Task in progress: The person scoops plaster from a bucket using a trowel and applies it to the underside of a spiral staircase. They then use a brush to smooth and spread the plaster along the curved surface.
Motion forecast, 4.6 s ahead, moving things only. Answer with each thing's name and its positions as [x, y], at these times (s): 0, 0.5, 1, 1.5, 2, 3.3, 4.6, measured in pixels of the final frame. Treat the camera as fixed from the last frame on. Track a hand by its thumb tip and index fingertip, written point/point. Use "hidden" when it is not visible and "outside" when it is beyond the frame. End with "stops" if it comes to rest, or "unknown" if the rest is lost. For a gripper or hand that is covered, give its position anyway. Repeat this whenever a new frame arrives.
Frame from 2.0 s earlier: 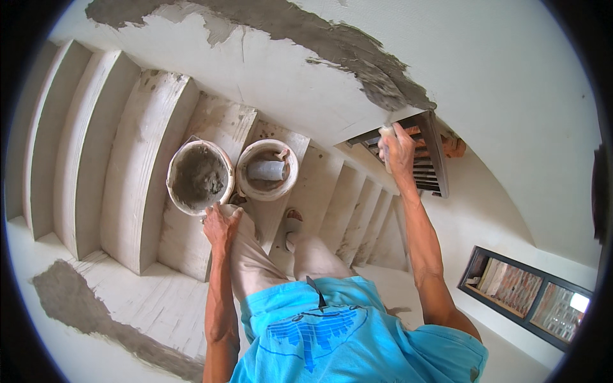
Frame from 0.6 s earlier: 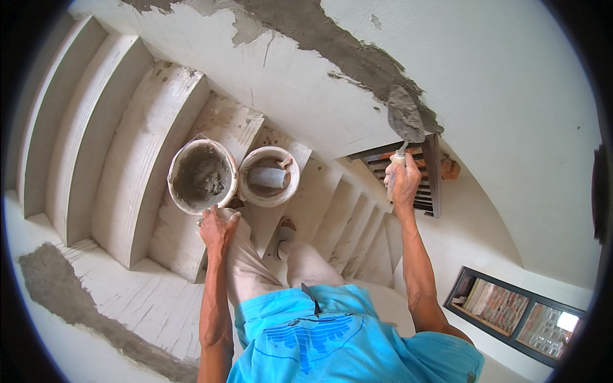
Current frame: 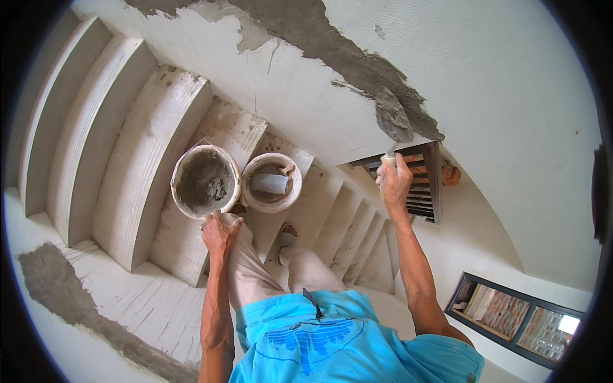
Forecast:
pointed metal trowel with wooden handle: [396, 134] [398, 140] [412, 148] [397, 138] [317, 186] [231, 187] [212, 209]
left hand: [241, 222]/[218, 211] [243, 222]/[218, 212] [243, 223]/[218, 213] [243, 220]/[219, 210] [244, 219]/[223, 215] [234, 223]/[222, 224] [228, 218]/[229, 220]
right hand: [387, 162]/[384, 163] [388, 167]/[382, 167] [400, 172]/[394, 169] [392, 165]/[387, 167] [329, 214]/[329, 205] [250, 207]/[248, 201] [294, 175]/[295, 170]

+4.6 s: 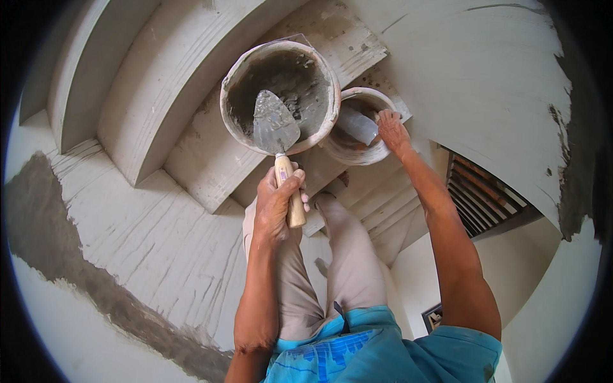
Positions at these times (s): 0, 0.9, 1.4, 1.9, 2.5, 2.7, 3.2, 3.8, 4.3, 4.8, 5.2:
pointed metal trowel with wooden handle: [279, 146] [279, 131] [283, 124] [284, 136] [272, 130] [280, 130] [279, 121] [277, 129] [270, 124] [279, 125] [285, 123]
paintbrush with wooden handle: [379, 117] [396, 138] [306, 131] [294, 89] [299, 122] [304, 81] [389, 116] [372, 114] [381, 130] [298, 113] [301, 88]
left hand: [303, 173]/[299, 169] [299, 157]/[297, 153] [307, 158]/[305, 153] [304, 167]/[301, 161] [295, 160]/[295, 158] [299, 161]/[296, 159] [285, 152]/[285, 146] [274, 156]/[282, 155] [267, 147]/[276, 150] [279, 147]/[288, 151] [279, 151]/[289, 154]
right hand: [384, 126]/[387, 121] [412, 163]/[411, 149] [340, 153]/[323, 132] [322, 101]/[305, 86] [340, 134]/[317, 116] [341, 105]/[318, 85] [406, 137]/[397, 118] [378, 120]/[377, 115] [407, 158]/[396, 135] [345, 131]/[324, 113] [339, 107]/[320, 90]

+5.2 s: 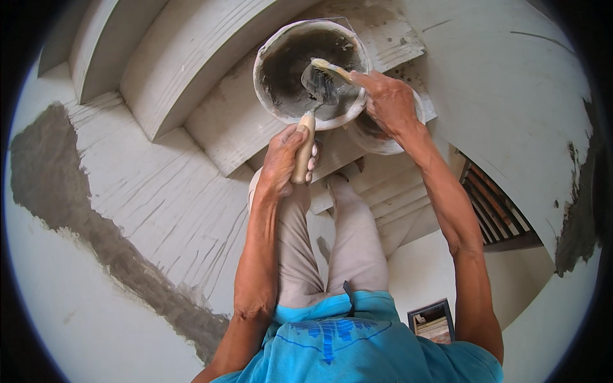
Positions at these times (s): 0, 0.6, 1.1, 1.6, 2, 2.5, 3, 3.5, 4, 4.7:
pointed metal trowel with wooden handle: [315, 101] [318, 104] [308, 98] [301, 98] [304, 99] [305, 96] [305, 93] [308, 92] [309, 101] [296, 91]
paintbrush with wooden handle: [335, 70] [332, 66] [351, 61] [376, 129] [376, 127] [402, 127] [348, 81] [341, 74] [316, 86] [407, 99]
left hand: [306, 127]/[314, 130] [309, 131]/[317, 135] [297, 126]/[307, 127] [304, 129]/[301, 129] [302, 129]/[304, 130] [305, 123]/[307, 125] [304, 124]/[307, 120] [306, 126]/[308, 121] [309, 133]/[312, 126] [291, 126]/[294, 118]
right hand: [370, 94]/[354, 75] [366, 87]/[352, 71] [382, 83]/[368, 65] [389, 140]/[385, 133] [377, 133]/[374, 129] [421, 161]/[418, 139] [377, 102]/[364, 82] [377, 101]/[360, 79] [363, 110]/[345, 89] [426, 132]/[421, 109]

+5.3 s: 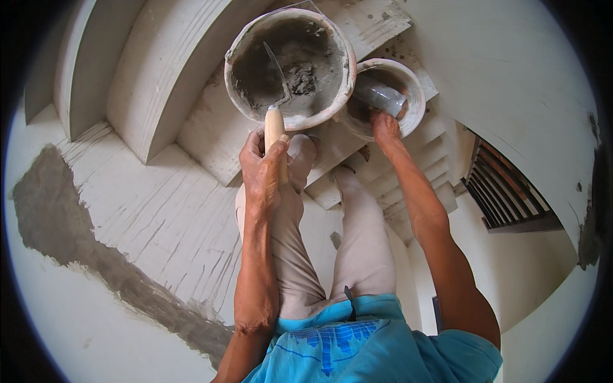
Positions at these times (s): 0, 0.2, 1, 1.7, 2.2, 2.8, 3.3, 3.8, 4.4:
pointed metal trowel with wooden handle: [281, 98] [289, 95] [293, 87] [296, 91] [296, 93] [288, 90] [269, 96] [273, 88] [270, 87]
paintbrush with wooden handle: [375, 112] [382, 115] [310, 95] [302, 86] [312, 67] [312, 84] [390, 102] [374, 116] [395, 129]
left hand: [287, 140]/[278, 128] [291, 140]/[279, 123] [298, 143]/[280, 122] [295, 147]/[280, 121] [294, 148]/[278, 122] [292, 144]/[274, 120] [266, 127]/[272, 124] stops
right hand: [377, 120]/[375, 119] [388, 123]/[385, 115] [358, 112]/[341, 93] [352, 96]/[330, 78] [357, 86]/[333, 68] [363, 97]/[341, 80] [422, 129]/[412, 110] [378, 121]/[379, 118] [417, 151]/[411, 135]

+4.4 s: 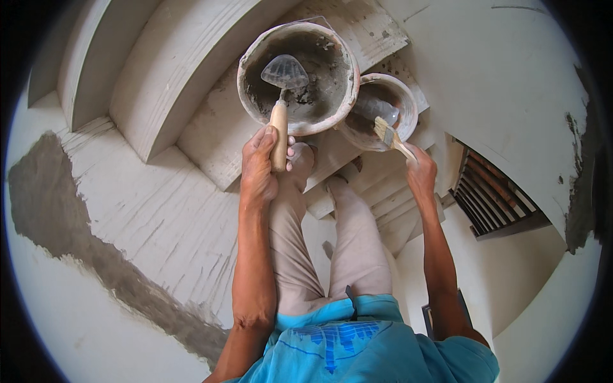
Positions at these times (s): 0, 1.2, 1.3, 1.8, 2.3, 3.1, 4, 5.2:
pointed metal trowel with wooden handle: [283, 92] [281, 94] [283, 94] [297, 92] [290, 88] [275, 80] [277, 71] [279, 65]
paintbrush with wooden handle: [391, 138] [306, 82] [304, 81] [373, 86] [373, 124] [408, 146] [585, 172] [579, 216]
left hand: [274, 128]/[285, 125] [279, 127]/[285, 124] [279, 127]/[285, 124] [281, 131]/[286, 122] [279, 130]/[279, 119] [268, 119]/[273, 120] [272, 109]/[276, 108] [273, 109]/[277, 104]
right hand: [411, 159]/[405, 144] [362, 118]/[344, 95] [361, 117]/[341, 94] [405, 113]/[397, 92] [369, 130]/[369, 127] [417, 190]/[421, 167] [561, 209]/[557, 187] [556, 242]/[554, 225]

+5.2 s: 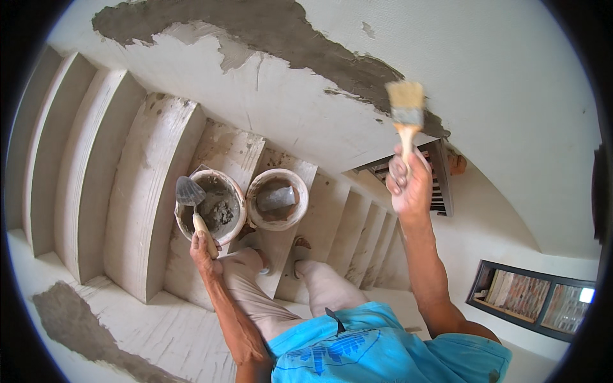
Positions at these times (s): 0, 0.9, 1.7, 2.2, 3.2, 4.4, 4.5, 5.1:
paintbrush with wooden handle: [407, 115] [363, 108] [402, 138] [402, 126] [396, 130] [414, 152] [419, 142] [419, 158]
right hand: [409, 152]/[396, 148] [376, 140]/[366, 143] [411, 171]/[400, 171] [415, 157]/[404, 161] [406, 159]/[399, 162] [423, 181]/[415, 185] [431, 173]/[422, 176] [430, 188]/[433, 180]

